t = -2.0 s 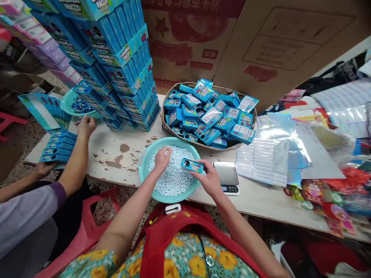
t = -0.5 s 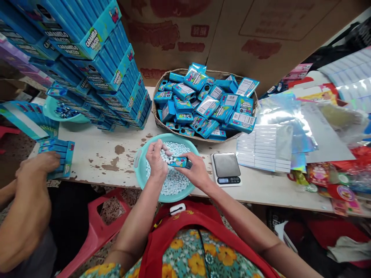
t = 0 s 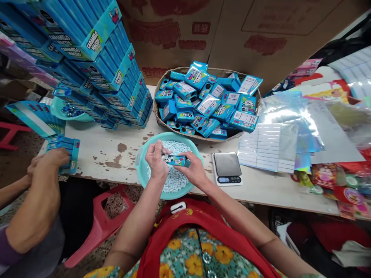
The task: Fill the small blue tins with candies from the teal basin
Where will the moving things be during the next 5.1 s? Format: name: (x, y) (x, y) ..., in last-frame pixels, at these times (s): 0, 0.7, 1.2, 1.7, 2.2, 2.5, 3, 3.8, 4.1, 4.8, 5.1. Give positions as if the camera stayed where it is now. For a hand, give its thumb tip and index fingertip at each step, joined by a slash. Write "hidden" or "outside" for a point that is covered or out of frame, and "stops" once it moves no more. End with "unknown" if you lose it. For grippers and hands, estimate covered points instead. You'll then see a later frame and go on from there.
small blue candy tin: (176, 161) (185, 160) (214, 158) (239, 159) stops
small blue candy tin: (244, 121) (244, 121) (244, 121) (244, 121) (229, 143) (196, 152) (191, 192) (180, 164) (179, 164) (178, 159) (177, 158)
left hand: (160, 142)/(162, 150) (169, 150)/(168, 151) (180, 134)/(173, 127) (239, 125)/(252, 109) (234, 149)/(242, 133) (203, 165)/(200, 155) (172, 160)/(164, 160) (162, 148)/(163, 151) (160, 146)/(160, 147) (159, 140)/(163, 147) (161, 140)/(165, 145)
right hand: (175, 166)/(177, 158) (185, 165)/(186, 156) (216, 163)/(219, 153) (238, 163)/(244, 157) (244, 162)/(261, 143) (223, 157)/(225, 147) (202, 188)/(195, 178) (177, 169)/(177, 160) (174, 170)/(174, 160) (173, 163)/(173, 153) (172, 162)/(174, 152)

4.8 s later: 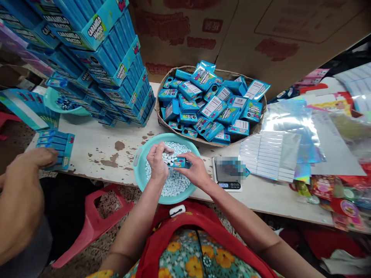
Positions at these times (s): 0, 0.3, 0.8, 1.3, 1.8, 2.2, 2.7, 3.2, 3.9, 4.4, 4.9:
small blue candy tin: (179, 162) (178, 161) (186, 162) (192, 161) (179, 166) (179, 164) (178, 164) (180, 165) (214, 189) (255, 199) (258, 198)
left hand: (163, 143)/(165, 150) (165, 142)/(168, 148) (164, 139)/(168, 143) (177, 160)/(175, 160) (159, 147)/(164, 152) (161, 144)/(165, 150) (165, 144)/(167, 149) (168, 144)/(172, 148) (195, 164)/(191, 161) (179, 154)/(177, 154) (233, 158)/(224, 160)
right hand: (175, 167)/(176, 157) (174, 166)/(176, 155) (185, 165)/(187, 155) (191, 165)/(193, 156) (177, 169)/(176, 161) (176, 169)/(178, 160) (178, 168)/(179, 159) (179, 169)/(181, 160) (221, 196)/(224, 184) (263, 206)/(265, 198) (268, 206)/(270, 197)

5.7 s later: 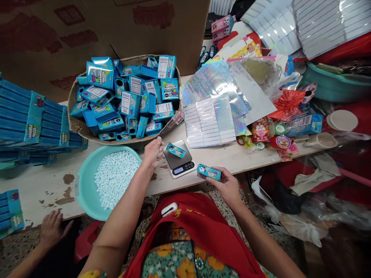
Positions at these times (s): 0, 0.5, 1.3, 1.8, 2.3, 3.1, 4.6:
small blue candy tin: (176, 151) (176, 151) (141, 152) (56, 179) (54, 182) (54, 182) hidden
small blue candy tin: (209, 172) (212, 172) (194, 160) (177, 155) (176, 154) (175, 155) (50, 170)
left hand: (161, 137)/(162, 145) (159, 148)/(158, 154) (133, 160)/(135, 157) (63, 179)/(55, 186) (94, 176)/(95, 179) (119, 176)/(118, 169) (41, 177)/(28, 176)
right hand: (208, 178)/(212, 169) (210, 179)/(215, 170) (190, 167)/(195, 157) (176, 163)/(183, 148) (203, 163)/(205, 158) (178, 161)/(182, 148) (92, 133)/(94, 120)

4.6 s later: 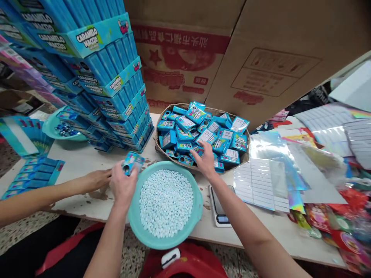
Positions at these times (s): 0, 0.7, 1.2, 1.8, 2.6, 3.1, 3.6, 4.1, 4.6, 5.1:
small blue candy tin: (132, 163) (126, 169) stops
small blue candy tin: (206, 138) (214, 146) (212, 195) (180, 203) (177, 197) (177, 197) (176, 194) (187, 190) (179, 195) (179, 193)
left hand: (135, 168)/(126, 162) (147, 175)/(146, 170) (182, 193)/(179, 193) (164, 191)/(164, 192) (161, 181)/(164, 189) (164, 179)/(166, 185) (168, 176)/(169, 180) (175, 194)/(171, 191) (165, 181)/(165, 185) (163, 176)/(164, 182)
right hand: (192, 152)/(197, 143) (212, 152)/(221, 143) (216, 195)/(216, 186) (178, 212)/(178, 201) (175, 206)/(176, 194) (175, 205)/(177, 194) (175, 202)/(176, 191) (188, 196)/(190, 185) (180, 202)/(181, 191) (178, 201)/(180, 190)

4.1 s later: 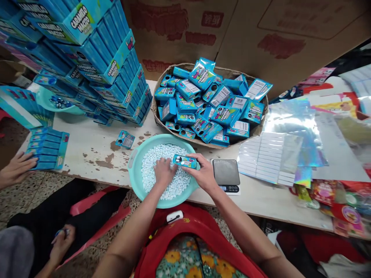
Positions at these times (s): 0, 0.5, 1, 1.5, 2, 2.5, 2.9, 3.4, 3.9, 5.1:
small blue candy tin: (185, 161) (177, 167) (177, 164) (175, 169) (178, 167) (182, 166) (179, 168) (214, 170) (238, 174) (239, 172)
left hand: (174, 165)/(171, 162) (159, 153)/(160, 156) (156, 147)/(158, 153) (157, 147)/(160, 155) (162, 147)/(164, 156) (154, 149)/(159, 158) (162, 151)/(167, 159) (168, 156)/(167, 163) (173, 170)/(171, 166) (176, 176)/(174, 175)
right hand: (184, 167)/(187, 158) (177, 173)/(177, 163) (174, 171)/(177, 161) (172, 174)/(175, 163) (177, 172)/(179, 162) (183, 174)/(185, 162) (180, 177)/(182, 165) (219, 177)/(216, 163) (244, 182)/(246, 169) (274, 191)/(269, 186)

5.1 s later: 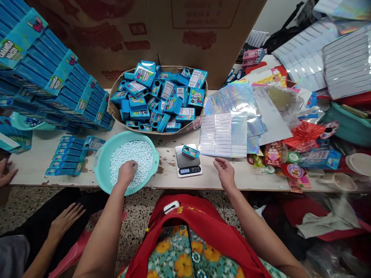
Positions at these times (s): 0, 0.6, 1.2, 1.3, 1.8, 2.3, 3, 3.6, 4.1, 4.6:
small blue candy tin: (190, 152) (187, 152) (136, 164) (130, 164) (135, 167) (185, 158) (188, 158) (187, 158) (125, 166) (100, 166)
left hand: (136, 166)/(137, 166) (138, 165)/(138, 164) (123, 165)/(124, 159) (123, 167)/(124, 159) (113, 167)/(119, 154) (130, 174)/(127, 169) (152, 161)/(150, 153) (186, 162)/(190, 149) (123, 170)/(127, 155) (92, 163)/(98, 157)
right hand: (215, 161)/(216, 160) (184, 156)/(188, 149) (129, 172)/(129, 163) (127, 174)/(127, 164) (126, 176)/(130, 164) (183, 163)/(185, 155) (226, 166)/(229, 161) (230, 178)/(233, 175) (133, 171)/(139, 157) (105, 168)/(113, 159)

